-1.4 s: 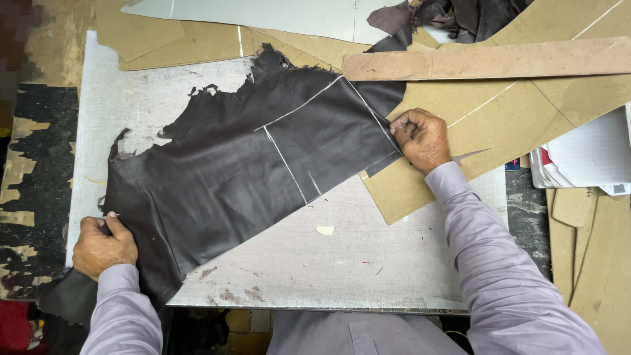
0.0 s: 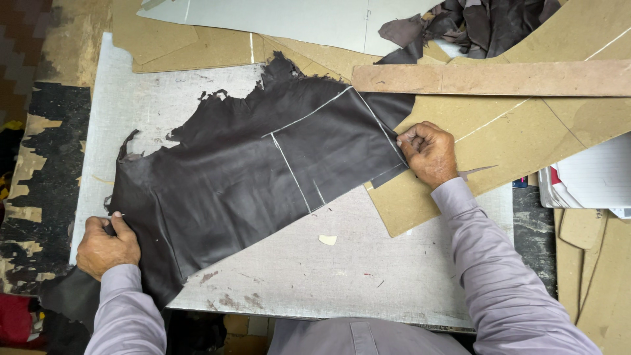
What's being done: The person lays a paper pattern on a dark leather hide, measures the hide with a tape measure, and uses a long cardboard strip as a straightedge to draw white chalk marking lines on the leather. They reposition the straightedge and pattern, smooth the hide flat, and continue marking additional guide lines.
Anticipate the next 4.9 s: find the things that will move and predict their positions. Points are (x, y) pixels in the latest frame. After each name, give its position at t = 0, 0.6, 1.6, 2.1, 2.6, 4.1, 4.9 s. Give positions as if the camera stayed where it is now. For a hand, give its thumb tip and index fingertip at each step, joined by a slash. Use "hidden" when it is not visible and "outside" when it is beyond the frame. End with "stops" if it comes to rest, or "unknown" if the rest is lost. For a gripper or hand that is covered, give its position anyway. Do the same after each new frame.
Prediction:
dark leather hide with chalk lines: (248, 177) (247, 177) (249, 179) (247, 162) (245, 170) (199, 195) (196, 196)
thin metal cutting knife: (461, 173) (462, 172) (461, 173) (465, 175) (464, 176) (397, 199) (339, 223)
right hand: (399, 140)/(399, 138) (400, 141)/(400, 138) (398, 140)/(398, 138) (401, 142)/(401, 138) (403, 140)/(400, 137) (360, 205)/(358, 200) (336, 234)/(342, 216)

